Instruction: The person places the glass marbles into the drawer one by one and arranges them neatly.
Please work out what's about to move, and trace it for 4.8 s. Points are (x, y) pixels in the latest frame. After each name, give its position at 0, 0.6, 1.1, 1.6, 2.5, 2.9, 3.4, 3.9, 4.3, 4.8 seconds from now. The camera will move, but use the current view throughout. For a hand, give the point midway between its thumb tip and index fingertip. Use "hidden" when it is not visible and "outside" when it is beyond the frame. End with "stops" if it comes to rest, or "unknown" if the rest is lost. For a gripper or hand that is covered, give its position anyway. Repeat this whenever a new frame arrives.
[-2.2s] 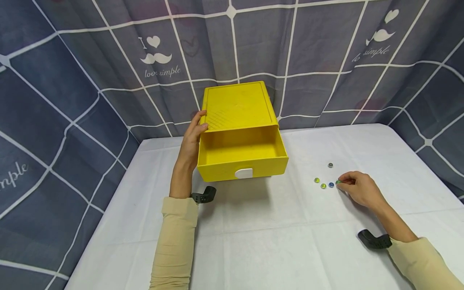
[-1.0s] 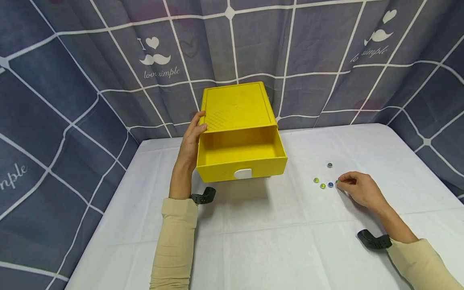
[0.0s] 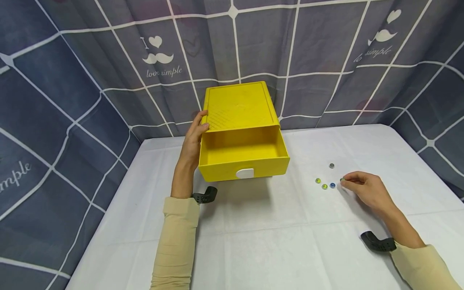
green glass marble: (341, 180) (342, 179) (344, 177) (342, 174) (336, 173) (333, 171) (334, 169) (327, 166) (322, 162) (314, 156)
right hand: (343, 181) (344, 180) (346, 178) (345, 176) (337, 175) (335, 175) (335, 171) (329, 169) (325, 166) (315, 158)

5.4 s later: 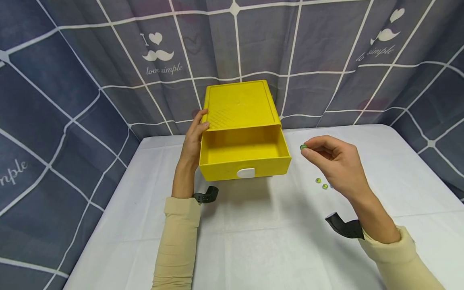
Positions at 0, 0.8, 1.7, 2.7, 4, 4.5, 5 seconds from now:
green glass marble: (303, 147) (285, 146) hidden hidden hidden hidden hidden
right hand: (304, 151) (286, 149) (287, 150) (296, 151) (318, 168) (323, 171) (326, 173)

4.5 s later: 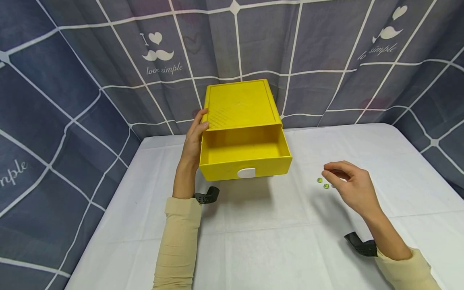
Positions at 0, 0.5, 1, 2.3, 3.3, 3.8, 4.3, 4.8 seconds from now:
right hand: (324, 171) (328, 173) (333, 176) (334, 186) (335, 190) stops

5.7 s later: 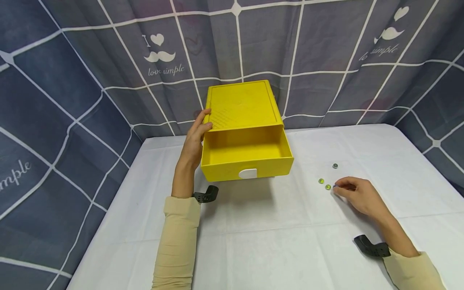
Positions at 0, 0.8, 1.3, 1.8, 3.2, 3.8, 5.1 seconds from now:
blue glass marble: (335, 186) (339, 176) (337, 175) (334, 170) (314, 160) (305, 156) (282, 147)
right hand: (336, 187) (339, 179) (338, 177) (334, 173) (315, 164) (305, 160) (281, 150)

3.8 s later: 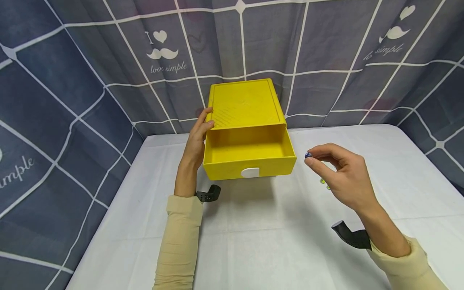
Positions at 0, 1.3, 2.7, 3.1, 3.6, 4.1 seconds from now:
blue glass marble: (308, 155) (286, 147) hidden hidden hidden hidden
right hand: (309, 160) (284, 149) (295, 150) (304, 154) (314, 156) (324, 157)

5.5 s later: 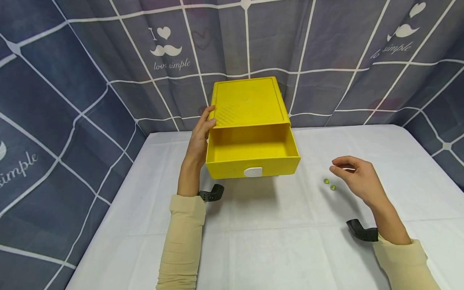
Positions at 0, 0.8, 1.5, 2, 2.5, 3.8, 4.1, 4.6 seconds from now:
yellow-green glass marble: (326, 181) (326, 181) (326, 180) (326, 179) (326, 179) (326, 174) (327, 170) (326, 165)
right hand: (333, 166) (327, 176) (326, 180) (326, 181) (325, 181) (326, 176) (327, 172) (326, 167)

